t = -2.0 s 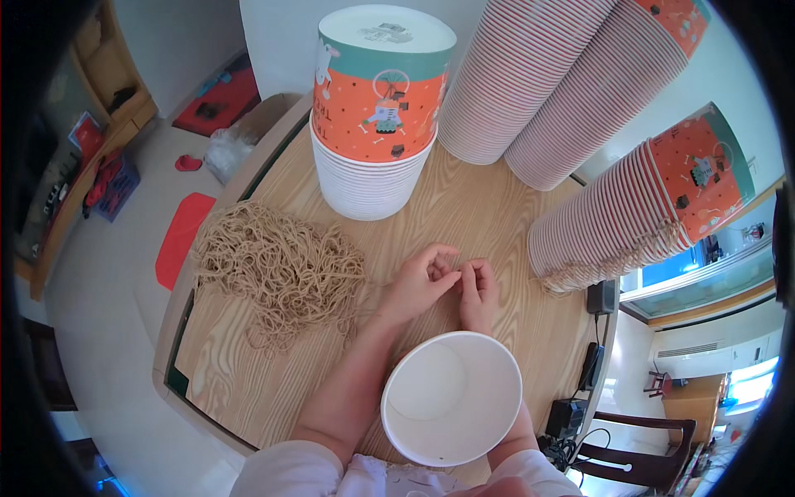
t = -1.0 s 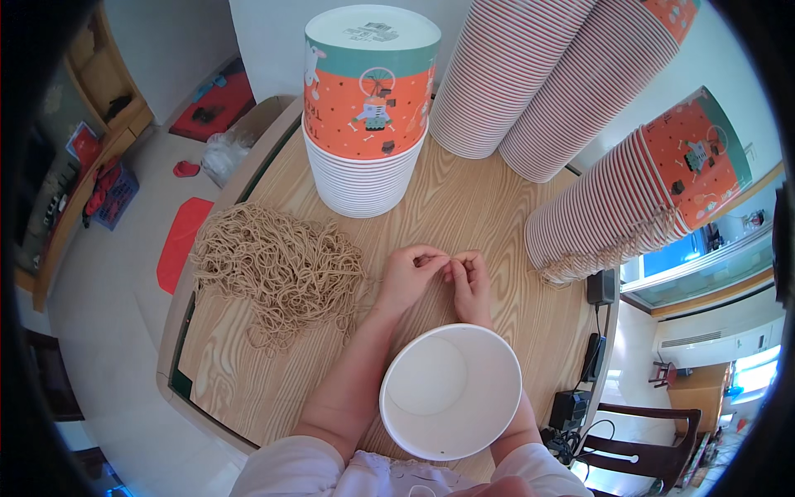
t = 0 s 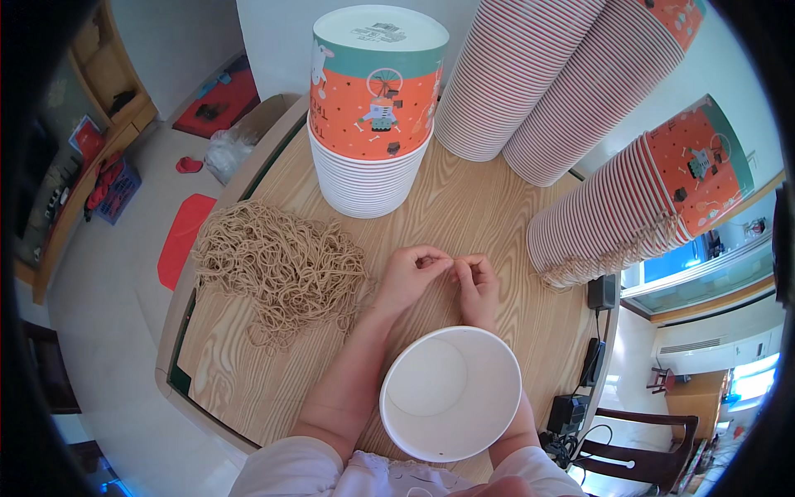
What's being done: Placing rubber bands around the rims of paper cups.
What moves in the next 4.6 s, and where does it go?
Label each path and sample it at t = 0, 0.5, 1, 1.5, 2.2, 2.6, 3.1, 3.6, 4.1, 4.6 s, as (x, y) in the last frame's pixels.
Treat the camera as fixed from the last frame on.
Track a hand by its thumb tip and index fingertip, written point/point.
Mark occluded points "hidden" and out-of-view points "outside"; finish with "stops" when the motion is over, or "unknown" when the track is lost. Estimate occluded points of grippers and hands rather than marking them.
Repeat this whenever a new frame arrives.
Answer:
orange and green paper bucket with white interior: (450, 394) (450, 394) (436, 366) (441, 343) (485, 304) (448, 330) (442, 331) (449, 328) (446, 331) (439, 330)
piece of tan twine: (452, 263) (449, 267) (467, 348) (502, 334) (498, 340) (388, 362) (391, 358) stops
left hand: (447, 263)/(447, 260) (441, 272)/(439, 269) (459, 353)/(454, 347) (493, 344)/(490, 339) (491, 350)/(492, 341) (513, 359)/(517, 350) (517, 350)/(518, 345) stops
right hand: (456, 263)/(456, 261) (474, 260)/(469, 276) (488, 339)/(493, 310) (523, 345)/(558, 329) (563, 326)/(589, 327) (536, 355)/(572, 355) (538, 354)/(576, 355) (544, 354)/(583, 357) (540, 355)/(579, 359) (522, 364)/(562, 365)

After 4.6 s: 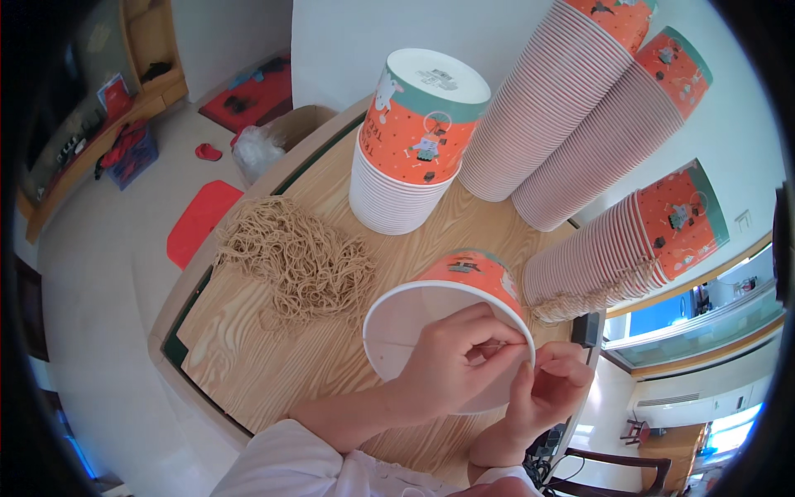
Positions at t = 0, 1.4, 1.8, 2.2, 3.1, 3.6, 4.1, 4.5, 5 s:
orange and green paper bucket with white interior: (450, 328) (486, 315) (441, 322) (428, 318) (416, 325) (429, 372) stops
piece of tan twine: (410, 345) (468, 347) (487, 343) (470, 326) (461, 333) (429, 322) (446, 330) (467, 366) (458, 325)
left hand: (515, 354)/(516, 343) (499, 345)/(490, 346) (487, 348)/(494, 331) (452, 336)/(485, 297) (451, 337)/(467, 315) (400, 304)/(402, 257) (416, 320)/(411, 290) (487, 380)/(486, 365) (399, 300)/(398, 264)
right hand: (515, 365)/(548, 367) (502, 352)/(519, 332) (507, 343)/(516, 335) (498, 344)/(503, 337) (482, 351)/(486, 344) (480, 348)/(484, 340) (488, 353)/(493, 343) (463, 379)/(476, 337) (567, 352)/(565, 339)

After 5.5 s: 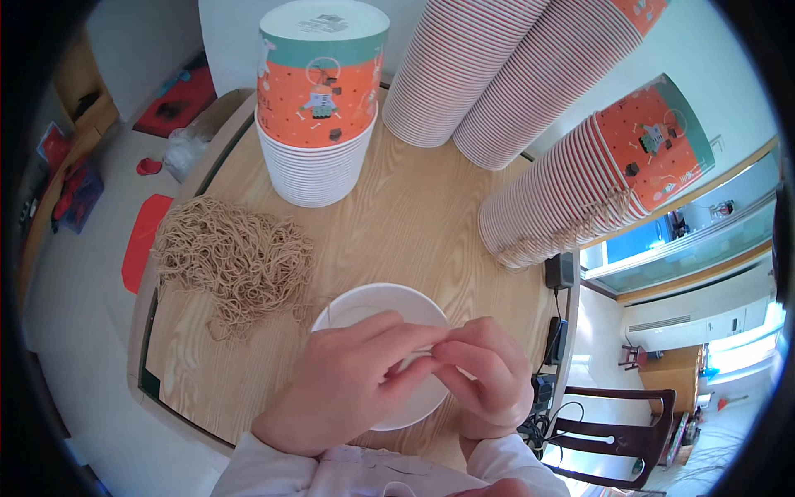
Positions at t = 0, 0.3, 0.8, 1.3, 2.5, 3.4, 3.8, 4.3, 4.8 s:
piece of tan twine: (416, 354) (444, 343) (439, 338) (440, 341) (386, 301) (427, 326) (425, 311) (425, 312) (434, 331)
left hand: (434, 368)/(445, 321) (431, 347)/(435, 333) (429, 352)/(436, 334) (428, 353)/(438, 332) (381, 312)/(383, 299) (423, 336)/(423, 324) (417, 322)/(418, 313) (413, 323)/(413, 313) (438, 342)/(445, 308)
right hand: (427, 369)/(436, 348) (426, 397)/(452, 428) (447, 430)/(457, 412) (449, 450)/(474, 426) (464, 337)/(472, 322) (452, 326)/(463, 302) (465, 326)/(474, 310) (462, 322)/(467, 310) (448, 332)/(455, 320)

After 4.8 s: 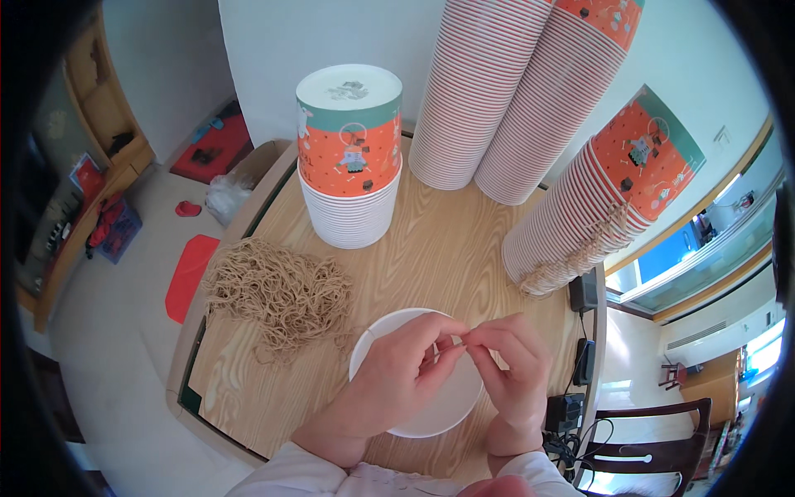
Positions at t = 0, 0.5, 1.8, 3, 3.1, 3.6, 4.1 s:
orange and green paper bucket with white interior: (416, 373) (416, 373) (435, 318) (419, 310) (418, 310) (417, 313) (413, 350)
piece of tan twine: (455, 347) (438, 348) (383, 286) (376, 334) (375, 334) (375, 337) (456, 332)
left hand: (459, 356)/(463, 326) (455, 349)/(457, 341) (454, 348)/(451, 340) (477, 356)/(480, 348) (477, 356)/(481, 348) (478, 351)/(477, 344) (460, 337)/(455, 330)
right hand: (468, 348)/(472, 336) (467, 350)/(474, 339) (492, 310)/(496, 291) (501, 322)/(508, 308) (500, 322)/(507, 308) (497, 322)/(506, 310) (468, 332)/(473, 307)

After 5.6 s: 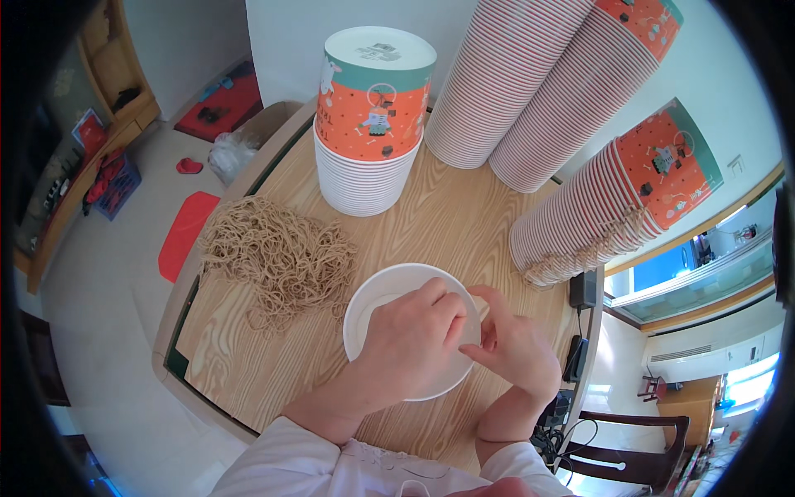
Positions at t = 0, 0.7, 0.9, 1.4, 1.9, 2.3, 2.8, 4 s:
orange and green paper bucket with white interior: (412, 332) (420, 317) (420, 335) (420, 329) (404, 327) (404, 328) (407, 329) (415, 327)
piece of tan twine: (365, 313) (481, 316) (481, 317) (478, 315) (376, 327) (377, 328) (378, 329) (480, 309)
left hand: (459, 324)/(457, 319) (471, 323)/(475, 314) (471, 323)/(475, 313) (472, 321)/(467, 317) (477, 320)/(474, 312) (476, 319)/(474, 309) (477, 319)/(478, 310) (473, 317)/(473, 305)
right hand: (468, 341)/(474, 298) (496, 319)/(515, 283) (490, 325)/(489, 299) (504, 318)/(520, 299) (495, 320)/(518, 306) (491, 323)/(515, 308) (492, 322)/(515, 307) (496, 317)/(511, 303)

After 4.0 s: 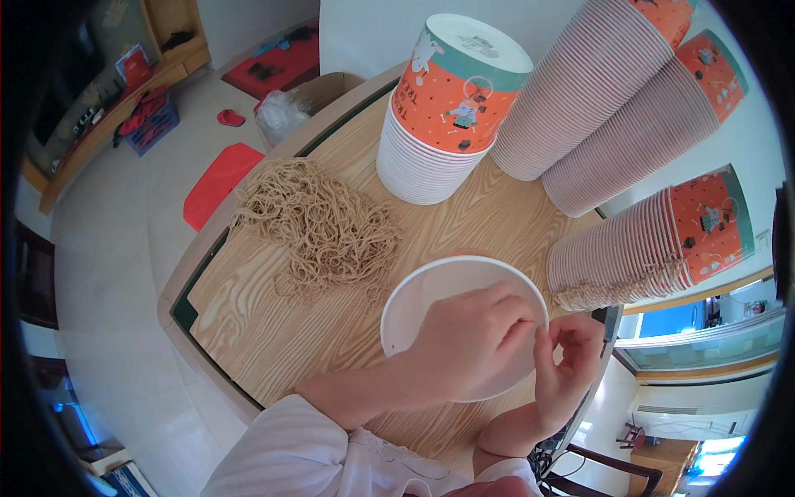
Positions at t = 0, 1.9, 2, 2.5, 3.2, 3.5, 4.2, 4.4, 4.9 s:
orange and green paper bucket with white interior: (465, 327) (457, 328) (457, 328) (459, 327) (461, 309) (456, 311) (453, 313) stops
piece of tan twine: (529, 322) (520, 319) (522, 320) (516, 322) (418, 320) (413, 323) (412, 327) stops
left hand: (520, 328)/(524, 317) (515, 343)/(519, 336) (509, 341)/(513, 335) (505, 330)/(502, 325) (518, 339)/(526, 329) (513, 336)/(521, 326) (509, 334)/(512, 325) stops
right hand: (537, 332)/(556, 322) (533, 336)/(536, 340) (525, 342)/(534, 337) (520, 328)/(539, 309) (526, 338)/(559, 328) (523, 340)/(555, 327) stops

